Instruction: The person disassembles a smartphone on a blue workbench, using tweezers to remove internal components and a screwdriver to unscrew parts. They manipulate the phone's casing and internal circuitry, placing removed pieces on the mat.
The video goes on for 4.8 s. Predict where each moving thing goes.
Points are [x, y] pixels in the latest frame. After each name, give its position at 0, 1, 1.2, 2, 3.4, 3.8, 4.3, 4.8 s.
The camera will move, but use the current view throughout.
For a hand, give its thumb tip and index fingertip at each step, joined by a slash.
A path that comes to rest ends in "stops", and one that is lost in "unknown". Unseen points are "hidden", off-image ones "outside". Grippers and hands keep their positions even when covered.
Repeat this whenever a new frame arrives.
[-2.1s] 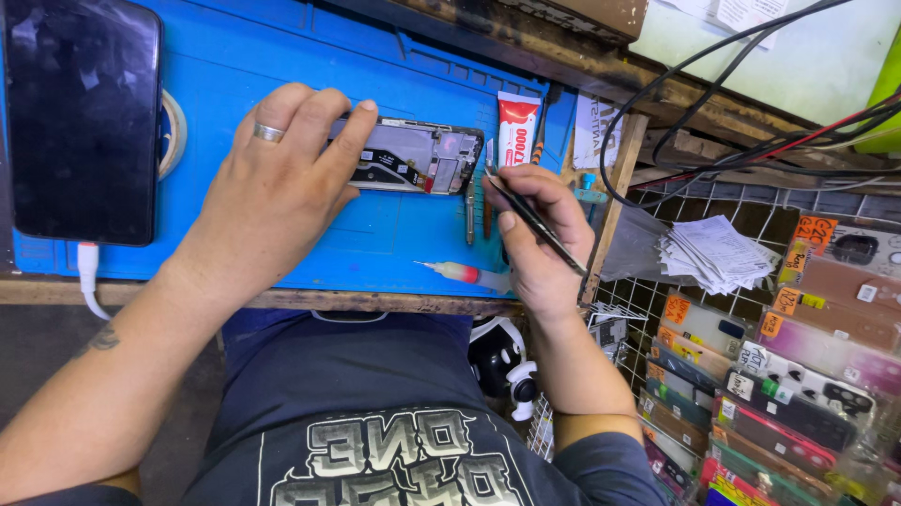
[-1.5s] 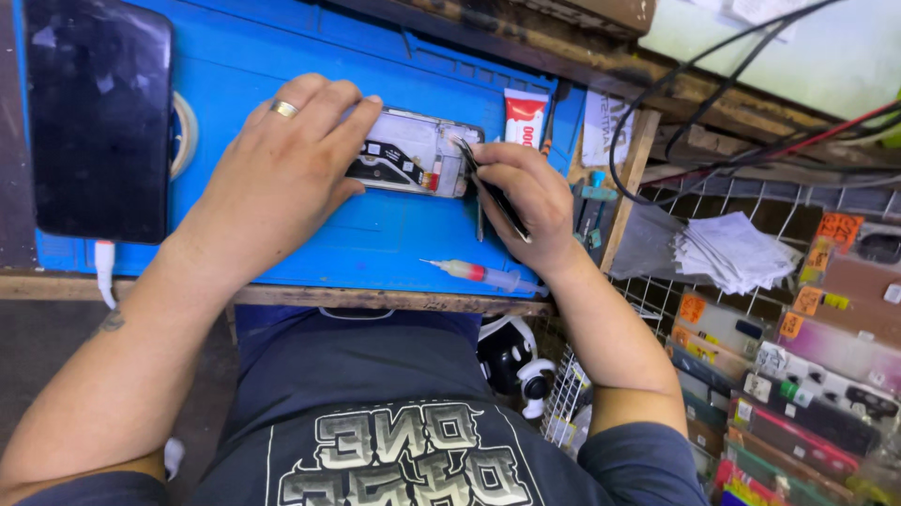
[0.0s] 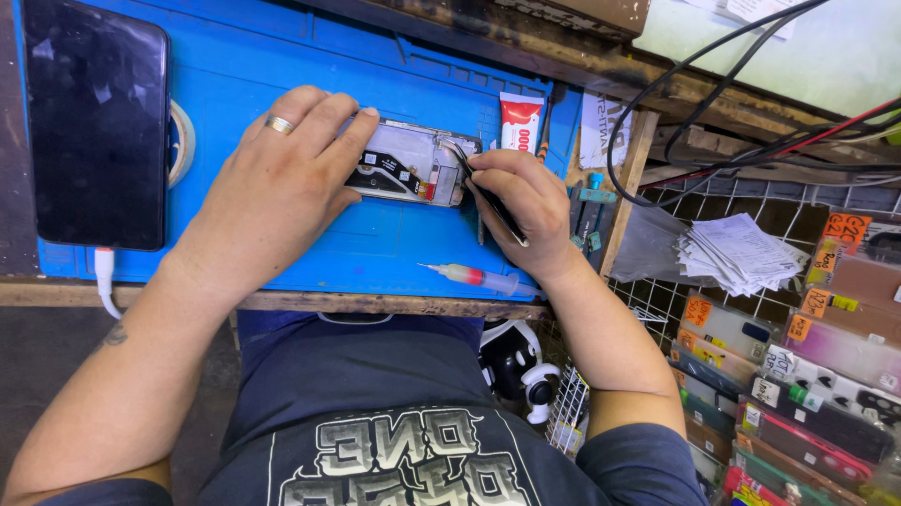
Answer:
opened smartphone frame: [386, 159] [387, 161] [388, 162] [390, 171] [396, 202] [398, 205] [391, 209] [384, 185]
black curved tweezers: [493, 201] [493, 206] [496, 206] [508, 198] [540, 236] [535, 237] [526, 222] [525, 227]
left hand: [351, 200]/[370, 113] [350, 201]/[372, 116] [349, 201]/[372, 117] [351, 202]/[375, 133] [349, 229]/[370, 194] [354, 233]/[372, 198] [337, 211]/[325, 177] [341, 175]/[339, 151]
right hand: [470, 184]/[479, 176] [471, 192]/[473, 181] [472, 193]/[474, 182] [482, 182]/[495, 178] [508, 228]/[518, 221] [503, 230]/[507, 221] [504, 218]/[496, 208] [497, 227]/[494, 217]

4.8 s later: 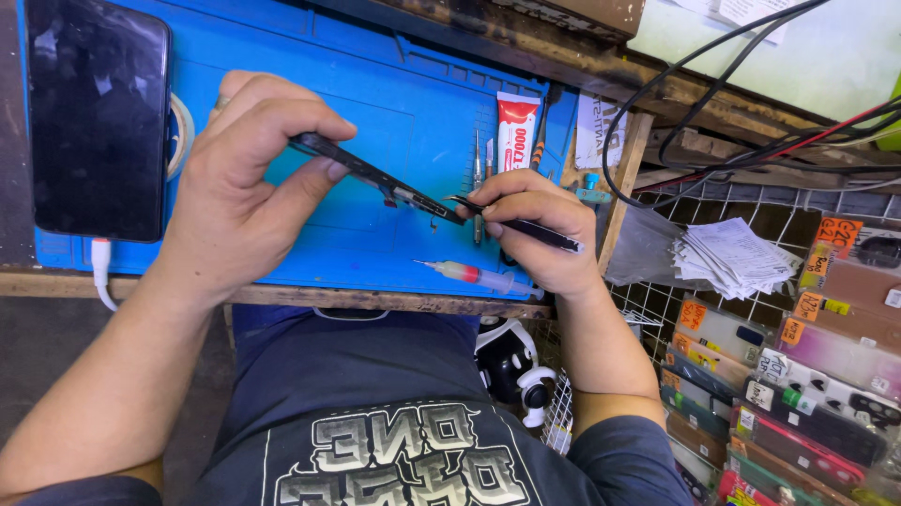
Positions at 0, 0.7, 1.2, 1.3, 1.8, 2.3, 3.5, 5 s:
opened smartphone frame: [380, 180] [409, 212] [417, 214] [418, 215] [422, 218] [423, 224] [427, 224] [419, 222]
black curved tweezers: [520, 226] [535, 210] [515, 208] [516, 208] [522, 208] [516, 204] [505, 199] [508, 208]
left hand: [337, 170]/[336, 146] [404, 168]/[406, 123] [404, 175]/[410, 147] [407, 176]/[414, 147] [411, 181]/[422, 155] [419, 186]/[430, 158] [428, 186]/[438, 157] [419, 179]/[431, 151]
right hand: [492, 225]/[489, 216] [513, 220]/[515, 200] [494, 221]/[503, 199] [497, 221]/[505, 198] [503, 223]/[509, 203] [503, 220]/[505, 202] [495, 217]/[492, 201] [499, 233]/[497, 205]

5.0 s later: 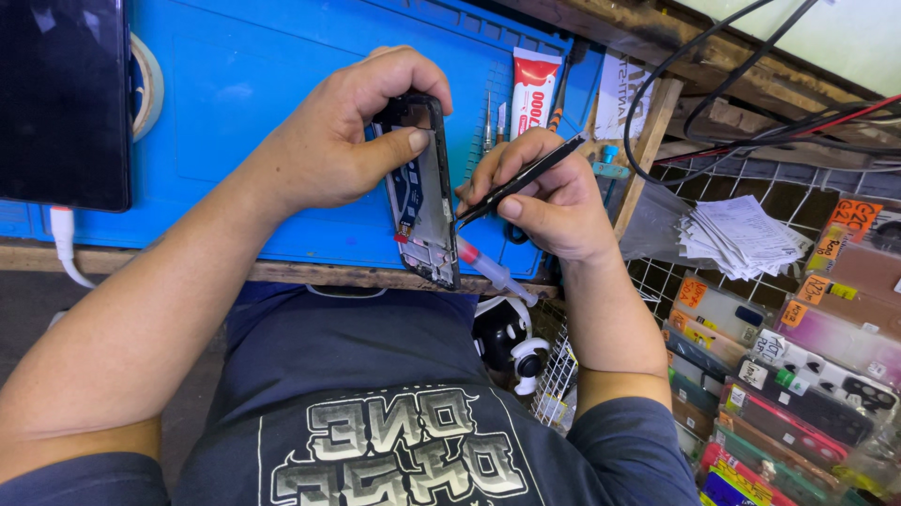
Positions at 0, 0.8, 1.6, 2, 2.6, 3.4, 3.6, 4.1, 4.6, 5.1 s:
opened smartphone frame: [421, 193] [420, 191] [420, 193] [421, 192] [421, 193] [420, 193] [421, 193] [424, 193] [406, 171] [361, 142]
black curved tweezers: [520, 180] [523, 167] [523, 169] [518, 170] [518, 168] [516, 176] [517, 178] [522, 178] [575, 135] [561, 42]
small flex cable: hidden hidden hidden hidden hidden hidden hidden [465, 256] [461, 165] [458, 73]
left hand: [422, 144]/[437, 112] [419, 143]/[436, 114] [422, 144]/[437, 113] [422, 146]/[436, 114] [422, 146]/[437, 113] [421, 145]/[436, 113] [421, 145]/[436, 115] [421, 146]/[447, 118] [390, 119]/[409, 90] [308, 109]/[296, 67]
right hand: [508, 207]/[508, 176] [508, 188]/[518, 157] [506, 191]/[516, 162] [502, 195]/[511, 167] [503, 191]/[511, 162] [508, 195]/[514, 169] [510, 199]/[516, 170] [516, 200]/[520, 172] [567, 147]/[577, 123] [530, 61]/[564, 32]

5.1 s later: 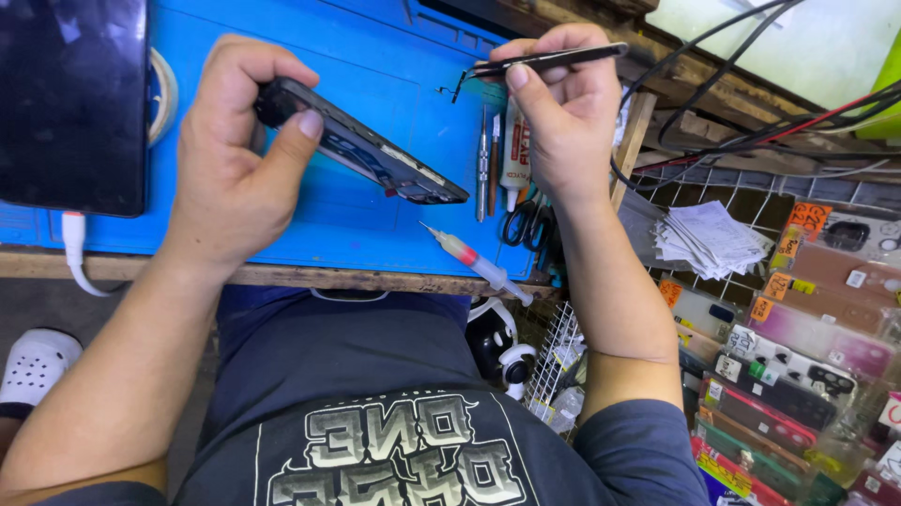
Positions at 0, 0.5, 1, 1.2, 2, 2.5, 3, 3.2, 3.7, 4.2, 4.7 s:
opened smartphone frame: [366, 150] [382, 174] [382, 170] [384, 187] [387, 196] stops
black curved tweezers: [546, 60] [539, 66] [614, 160] [613, 164] [549, 219] [534, 222] [524, 229] [536, 221] [501, 227] [475, 231] [488, 228]
small flex cable: [455, 87] [434, 75] stops
left hand: [316, 120]/[307, 80] [328, 152]/[315, 125] [321, 165]/[305, 139] [319, 194]/[303, 167] [332, 207]/[318, 184] [334, 208]/[319, 186] [334, 211]/[322, 187] [335, 211]/[322, 185] stops
right hand: [519, 77]/[549, 52] [505, 75]/[531, 50] [581, 152]/[619, 142] [580, 154]/[617, 139] [527, 222]/[543, 201] [504, 220]/[523, 206] [494, 221]/[512, 207] [508, 219]/[526, 204] [472, 221]/[490, 207] [442, 223]/[464, 208] [456, 225]/[474, 207]

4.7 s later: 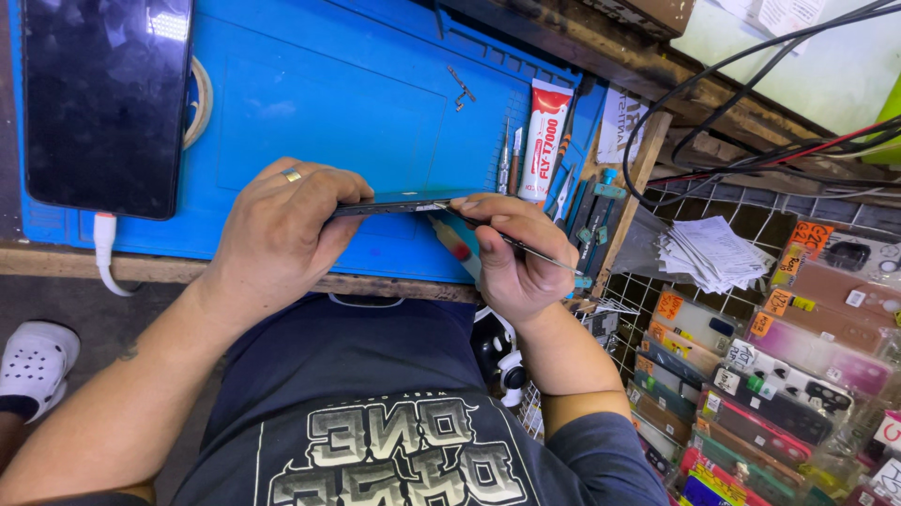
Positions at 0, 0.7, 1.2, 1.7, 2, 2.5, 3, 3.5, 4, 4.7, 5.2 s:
black curved tweezers: [510, 240] [507, 238] [501, 244] [511, 244] [500, 244] [512, 239] [501, 241] [568, 252] [476, 243] [427, 217] [422, 235]
right hand: [477, 236]/[496, 219] [478, 234]/[494, 217] [471, 238]/[490, 221] [476, 240]/[493, 221] [469, 239]/[488, 220] [482, 237]/[498, 218] [467, 239]/[483, 219] [526, 251]/[543, 224] [476, 236]/[465, 205] [441, 225]/[432, 201] [436, 221]/[431, 195]

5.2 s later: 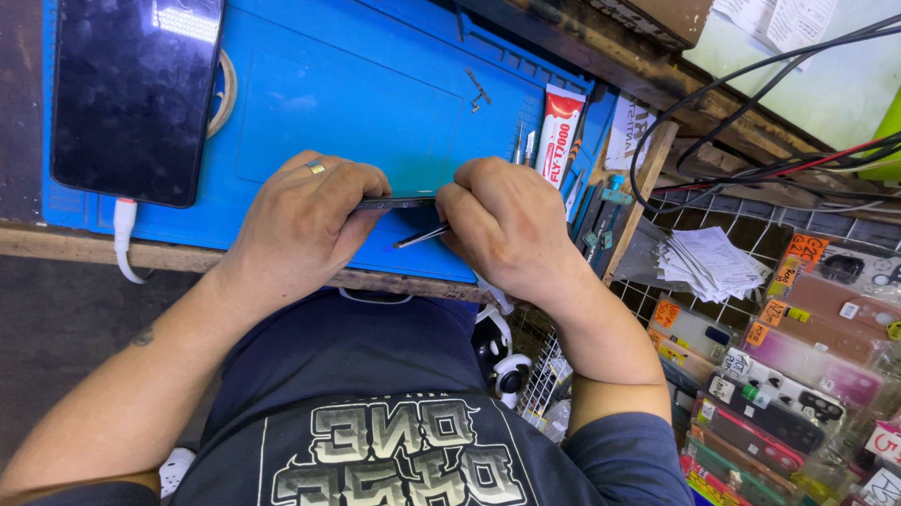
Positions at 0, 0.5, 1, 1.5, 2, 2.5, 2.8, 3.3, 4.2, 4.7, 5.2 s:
opened smartphone frame: [424, 202] [428, 206] [436, 208] [439, 207] [438, 210] [432, 205] [427, 206] [425, 209] [444, 210] [438, 209] [424, 208]
black curved tweezers: [434, 233] [451, 238] [491, 240] [654, 222] [712, 247] [453, 246] [439, 233] [423, 230] [719, 207] [736, 258] [608, 242]
left hand: [380, 212]/[376, 191] [375, 212]/[377, 191] [373, 215]/[380, 194] [373, 213]/[379, 192] [374, 214]/[376, 192] [374, 213]/[379, 190] [375, 215]/[382, 192] [374, 217]/[382, 194] [376, 214]/[381, 191] [375, 209]/[375, 190] [361, 207]/[359, 187]
right hand: [448, 220]/[445, 194] [449, 226]/[456, 210] [471, 228]/[480, 222] [614, 213]/[610, 212] [687, 237]/[711, 228] [465, 244]/[455, 216] [451, 238]/[444, 207] [446, 235]/[445, 211] [674, 214]/[671, 212] [736, 237]/[723, 209] [581, 234]/[603, 215]

